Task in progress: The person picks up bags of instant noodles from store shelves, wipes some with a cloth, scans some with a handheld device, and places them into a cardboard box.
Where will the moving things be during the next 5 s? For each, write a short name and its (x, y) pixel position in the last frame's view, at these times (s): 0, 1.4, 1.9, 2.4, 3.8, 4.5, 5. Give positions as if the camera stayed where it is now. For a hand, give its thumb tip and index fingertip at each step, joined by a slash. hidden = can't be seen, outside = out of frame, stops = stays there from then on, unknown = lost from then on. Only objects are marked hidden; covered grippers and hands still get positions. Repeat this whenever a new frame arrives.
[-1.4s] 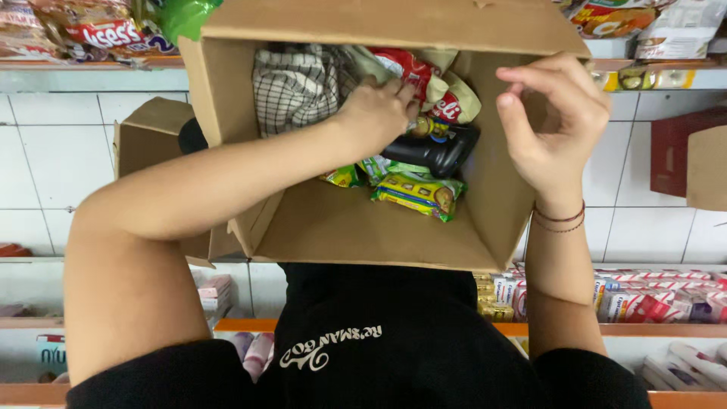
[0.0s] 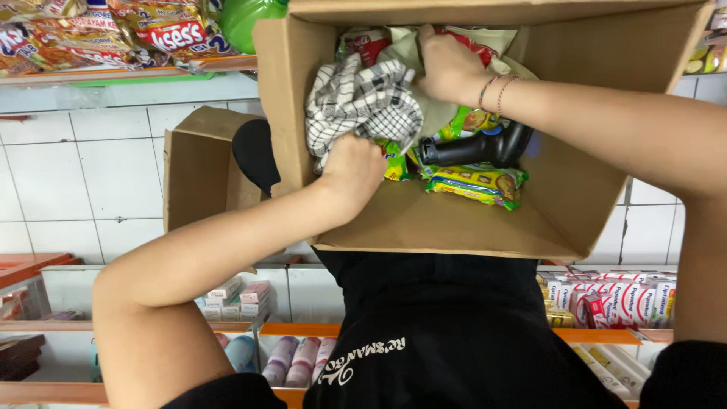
pale green cloth: (418, 80) (631, 102) (622, 121) (336, 103) (275, 109) (311, 57) (588, 112)
black and white checkered cloth: (361, 108) (431, 94) (405, 82) stops
green Mie Sedaap noodle packet: hidden (347, 103) (347, 103) hidden (442, 177) (553, 88) (518, 52)
left hand: (365, 169)/(363, 171) (447, 122)/(445, 104) (527, 142)/(500, 94) (289, 130)/(301, 114) (309, 171)/(278, 115) (433, 147)/(392, 76) (578, 188)/(669, 175)
right hand: (420, 83)/(430, 38) outside outside/(713, 72) (438, 135)/(446, 104) (553, 131)/(546, 89) outside/(692, 26) (624, 99)/(560, 54)

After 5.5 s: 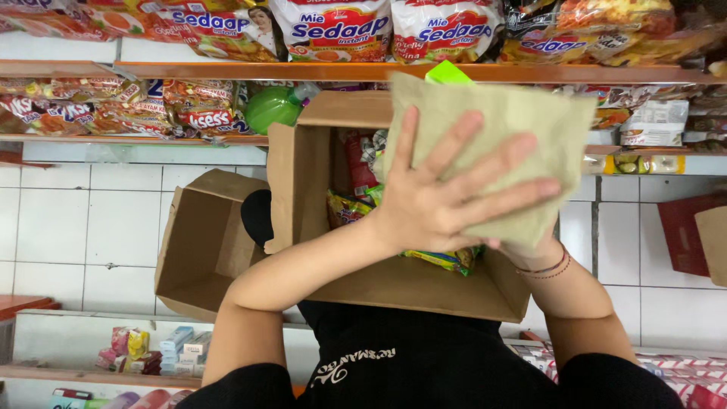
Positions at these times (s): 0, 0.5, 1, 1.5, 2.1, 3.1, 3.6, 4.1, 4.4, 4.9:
pale green cloth: (488, 153) (454, 196) (476, 257) (488, 206) (443, 126) (397, 219) (327, 163) (379, 171) stops
black and white checkered cloth: (375, 148) (375, 148) (375, 148) (375, 148) (375, 148) (375, 148) (375, 148) (388, 195) (399, 210) (472, 201)
green Mie Sedaap noodle packet: (466, 131) (526, 119) (513, 145) (523, 126) (470, 181) (558, 164) (553, 179) (553, 179) (525, 189) (518, 169)
left hand: (513, 216)/(547, 170) (462, 223)/(500, 218) (443, 217)/(441, 175) (447, 230)/(481, 221) (462, 200)/(474, 123) (399, 230)/(418, 209) (360, 195)/(347, 147) (387, 171)/(383, 160) (402, 195)/(409, 182) (446, 270)/(498, 218)
right hand: (536, 185)/(503, 132) (638, 125)/(567, 87) (646, 123)/(564, 81) (593, 141)/(536, 100) (511, 178)/(464, 136) (656, 150)/(609, 99) (624, 188)/(585, 157) (636, 195)/(596, 164) (581, 216)/(565, 169) (513, 200)/(493, 176)

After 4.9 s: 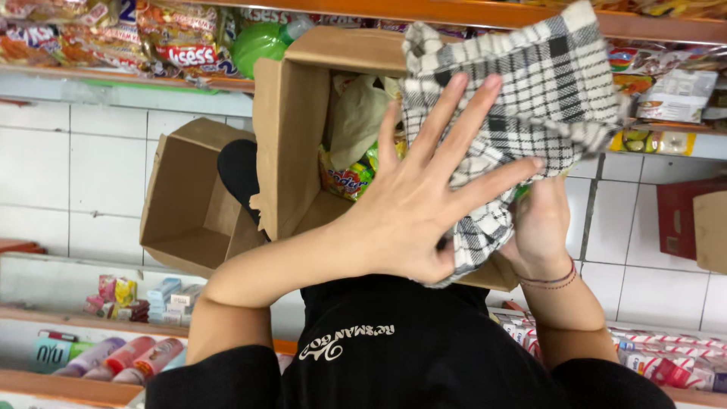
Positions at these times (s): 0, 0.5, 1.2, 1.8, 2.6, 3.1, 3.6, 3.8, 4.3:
black and white checkered cloth: (505, 125) (494, 159) (470, 153) (502, 155) (524, 148) (520, 160) (486, 169) (422, 146) (386, 116)
green Mie Sedaap noodle packet: (545, 122) (537, 96) (606, 91) (542, 129) (544, 128) (549, 132) (576, 129) (615, 155) (560, 151)
left hand: (449, 232)/(515, 176) (456, 180)/(447, 177) (420, 179)/(432, 169) (470, 253)/(450, 108) (506, 198)/(520, 184) (505, 203)/(513, 197) (472, 215)/(477, 214) (423, 197)/(419, 194) (375, 158)/(402, 126)
right hand: (530, 162)/(510, 135) (618, 133)/(556, 96) outside/(697, 55) (573, 154)/(547, 102) (600, 157)/(534, 125) (619, 154)/(507, 135) (688, 148)/(624, 107) outside/(679, 110) (606, 182)/(602, 131)

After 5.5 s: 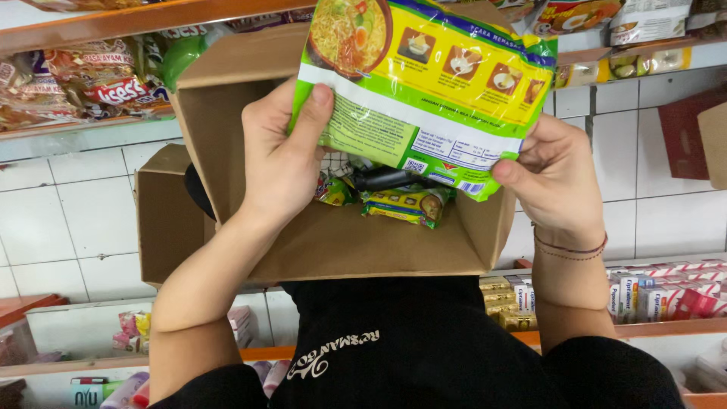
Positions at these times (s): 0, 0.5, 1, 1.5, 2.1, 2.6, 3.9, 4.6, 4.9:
green Mie Sedaap noodle packet: (423, 91) (442, 90) (573, 95) (589, 91) (588, 87) (620, 97) (623, 117) hidden hidden
black handheld barcode scanner: (392, 178) (392, 178) (428, 155) (432, 157) (487, 243) (445, 176) hidden (415, 196) (415, 196)
left hand: (322, 89)/(350, 78) (328, 84)/(359, 74) (411, 182)/(403, 160) (417, 195)/(402, 152) (453, 287)/(470, 243) (424, 218)/(423, 176) (484, 224)/(534, 63) unknown
right hand: (500, 167)/(489, 134) (534, 156)/(523, 110) (650, 174)/(668, 105) (623, 154)/(648, 105) (633, 142)/(653, 90) (645, 150)/(678, 106) (613, 169)/(652, 74) unknown

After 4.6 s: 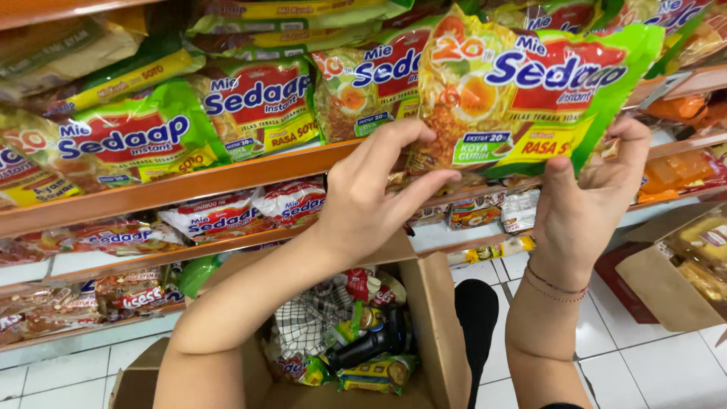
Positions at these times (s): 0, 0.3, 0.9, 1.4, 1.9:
green Mie Sedaap noodle packet: (528, 97) (544, 24) outside outside outside
left hand: (449, 175)/(424, 130) (470, 118)/(460, 53) (466, 36)/outside (461, 42)/outside (469, 27)/outside
right hand: (558, 157)/(604, 131) (566, 100)/(619, 60) outside (540, 11)/outside outside

